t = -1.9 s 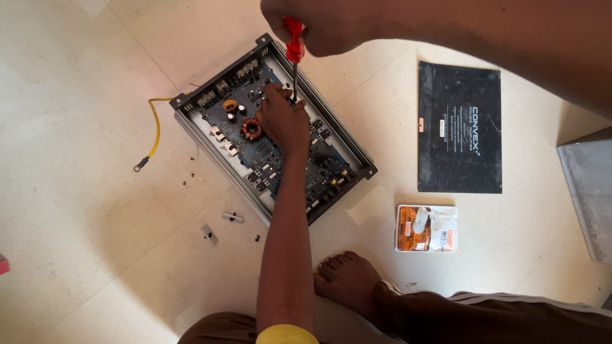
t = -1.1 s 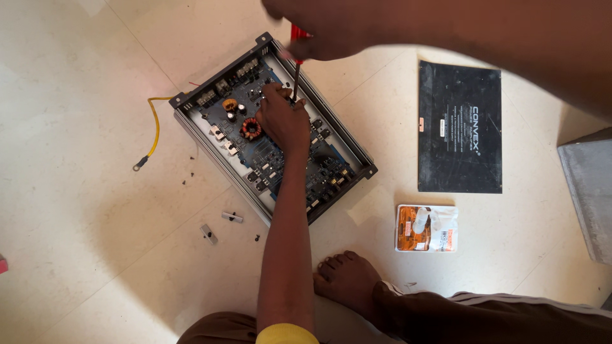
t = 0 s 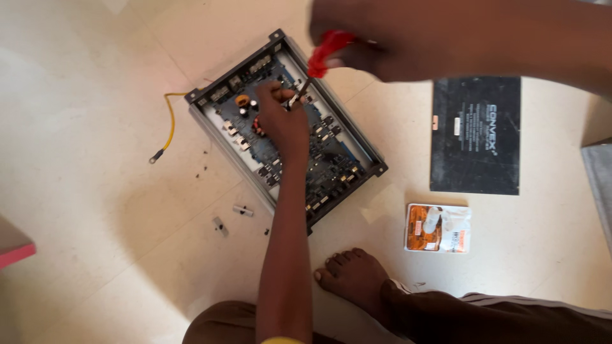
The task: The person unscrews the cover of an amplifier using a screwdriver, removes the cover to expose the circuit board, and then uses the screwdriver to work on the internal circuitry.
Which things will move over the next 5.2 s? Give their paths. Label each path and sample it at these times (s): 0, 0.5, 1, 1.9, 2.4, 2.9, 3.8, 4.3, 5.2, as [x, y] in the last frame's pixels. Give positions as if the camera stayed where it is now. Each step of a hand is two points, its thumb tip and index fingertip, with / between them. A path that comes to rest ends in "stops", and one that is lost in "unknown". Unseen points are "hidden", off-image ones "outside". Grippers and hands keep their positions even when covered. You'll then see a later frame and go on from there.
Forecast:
red-handled screwdriver: [317, 69] [298, 93] [245, 100] [241, 96] [223, 110] [202, 132] [184, 144] [172, 152] [183, 149]
small metal clamp bar: [294, 99] [232, 262] [238, 253] [236, 250] [237, 246] [239, 247] hidden hidden hidden
left hand: [294, 97]/[281, 85] [245, 250]/[225, 245] [241, 249]/[233, 239] [249, 244]/[235, 238] [251, 242]/[236, 236] [254, 242]/[238, 236] [251, 240]/[237, 235] [241, 197]/[222, 198] [257, 178]/[227, 179]
right hand: [332, 280]/[321, 271] [324, 276]/[308, 263] [327, 284]/[313, 273] [327, 286]/[313, 275] [292, 263]/[277, 249] [212, 117]/[213, 103] unknown

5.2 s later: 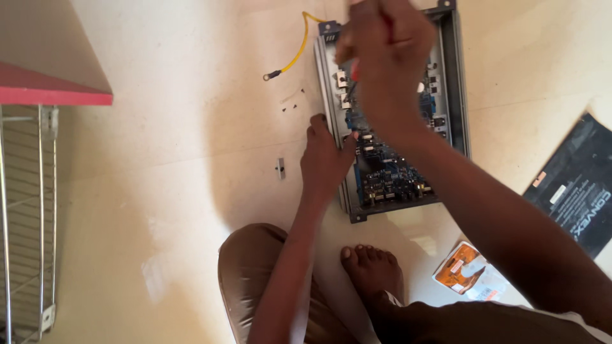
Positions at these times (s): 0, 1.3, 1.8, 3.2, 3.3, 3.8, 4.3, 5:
red-handled screwdriver: [358, 69] [357, 77] [370, 62] [382, 65] [383, 66] [381, 65] [380, 73] [373, 75]
small metal clamp bar: [345, 101] [345, 101] hidden hidden hidden hidden [356, 88] hidden
left hand: [351, 133]/[324, 118] [344, 114]/[307, 76] [348, 94]/[356, 76] [361, 90]/[351, 84] [357, 94]/[354, 79] [362, 92]/[358, 81] [365, 96]/[362, 77] [360, 100]/[356, 94]
right hand: outside/[354, 40] [383, 22]/[388, 58] [355, 66]/[360, 49] [363, 83]/[361, 68] [364, 82]/[362, 69] [365, 86]/[366, 66] [364, 91]/[369, 61] [361, 94]/[363, 75]

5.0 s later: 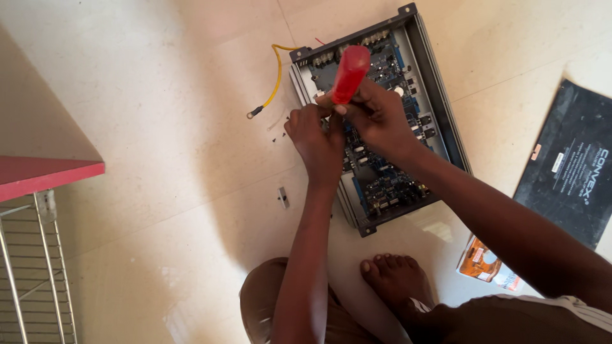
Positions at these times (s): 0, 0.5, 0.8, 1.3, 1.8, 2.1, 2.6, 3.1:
red-handled screwdriver: [342, 93] [348, 95] [354, 96] [344, 94] [345, 96] [347, 93] [353, 87] [366, 86]
left hand: [336, 117]/[331, 113] [333, 115]/[334, 110] [344, 118]/[333, 104] [338, 130]/[315, 100] [332, 129]/[320, 112] [334, 128]/[319, 111] [336, 124]/[319, 111] [339, 123]/[321, 112]
right hand: [335, 112]/[333, 95] [343, 108]/[339, 99] [338, 109]/[339, 98] [334, 113]/[333, 96] [332, 113]/[338, 98] [339, 108]/[343, 79] [338, 104]/[341, 78] [343, 103]/[347, 92]

